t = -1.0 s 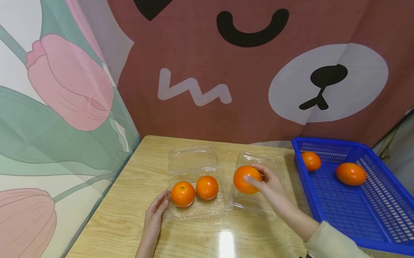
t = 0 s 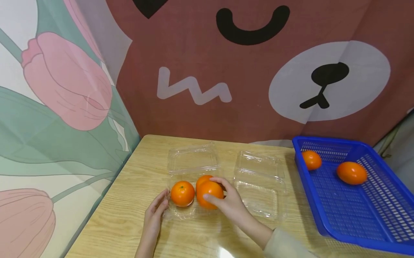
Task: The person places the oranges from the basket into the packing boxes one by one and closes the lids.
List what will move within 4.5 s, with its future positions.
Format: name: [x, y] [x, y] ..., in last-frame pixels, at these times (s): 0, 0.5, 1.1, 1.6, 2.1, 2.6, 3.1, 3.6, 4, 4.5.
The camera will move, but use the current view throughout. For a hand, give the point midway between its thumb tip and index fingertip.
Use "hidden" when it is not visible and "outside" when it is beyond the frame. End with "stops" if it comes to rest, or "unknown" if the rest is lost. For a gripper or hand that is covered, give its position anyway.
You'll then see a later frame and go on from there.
orange: [210, 195] [203, 198] [198, 200] stops
right hand: [208, 187] [199, 193] [194, 198] [194, 201] [195, 199] [194, 189] [198, 178] [208, 159] [215, 153] [217, 156]

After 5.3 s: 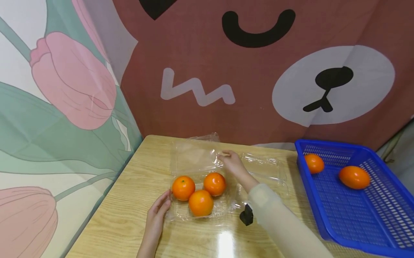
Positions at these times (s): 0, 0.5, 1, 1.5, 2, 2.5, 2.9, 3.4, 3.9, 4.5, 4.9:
clear plastic clamshell box: [197, 181] [197, 180] [197, 183] [196, 191] [197, 193] [197, 195] [198, 195] [197, 195] [197, 194] [197, 194] [193, 193]
left hand: [170, 196] [170, 195] [168, 195] [168, 195] [164, 199] [164, 201] [166, 206] [170, 215] [171, 217] [170, 217] [165, 213]
right hand: [222, 153] [224, 149] [225, 153] [229, 179] [232, 201] [233, 210] [237, 213] [234, 219] [227, 210] [226, 213] [220, 212]

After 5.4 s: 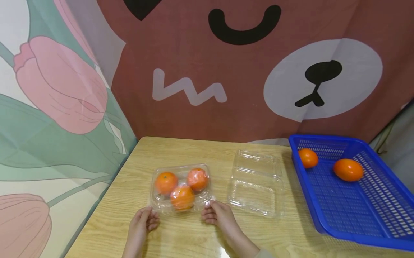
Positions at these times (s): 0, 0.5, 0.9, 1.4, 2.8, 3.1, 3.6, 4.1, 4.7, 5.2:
left hand: [153, 209] [170, 216] [196, 218] [226, 214] [231, 194] stops
right hand: [208, 206] [218, 210] [237, 217] [266, 223] [283, 214] [287, 208] [294, 190] [304, 162] [310, 148] [314, 146]

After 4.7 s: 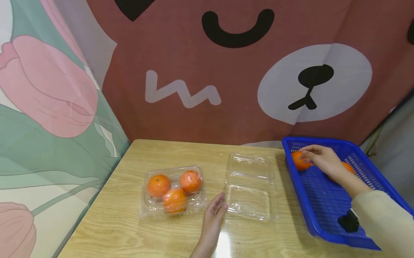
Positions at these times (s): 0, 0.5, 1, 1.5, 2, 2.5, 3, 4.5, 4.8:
orange: [301, 161] [301, 161] [300, 160] [299, 160] [299, 159] [300, 160] [306, 158] [293, 166] [282, 170]
right hand: [303, 151] [307, 149] [304, 153] [303, 155] [302, 156] [303, 155] [310, 152] [300, 159] [288, 162]

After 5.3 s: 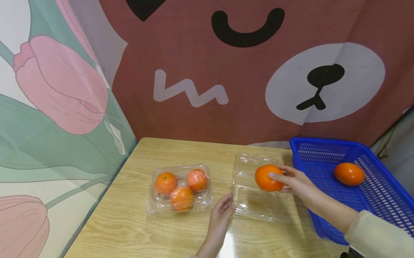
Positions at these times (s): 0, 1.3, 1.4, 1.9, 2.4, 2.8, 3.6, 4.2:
orange: [269, 178] [248, 195] [247, 196] [246, 196] [248, 195] [253, 193] stops
right hand: [275, 171] [251, 188] [250, 189] [248, 190] [250, 186] [255, 182] [281, 169] [303, 166]

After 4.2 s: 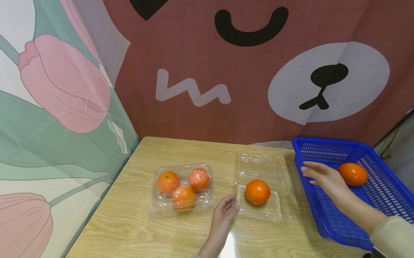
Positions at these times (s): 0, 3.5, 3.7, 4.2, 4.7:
orange: [353, 174] [348, 176] [349, 173] [354, 160] [345, 154]
right hand: [306, 166] [358, 172] [359, 169] [367, 157] [357, 152]

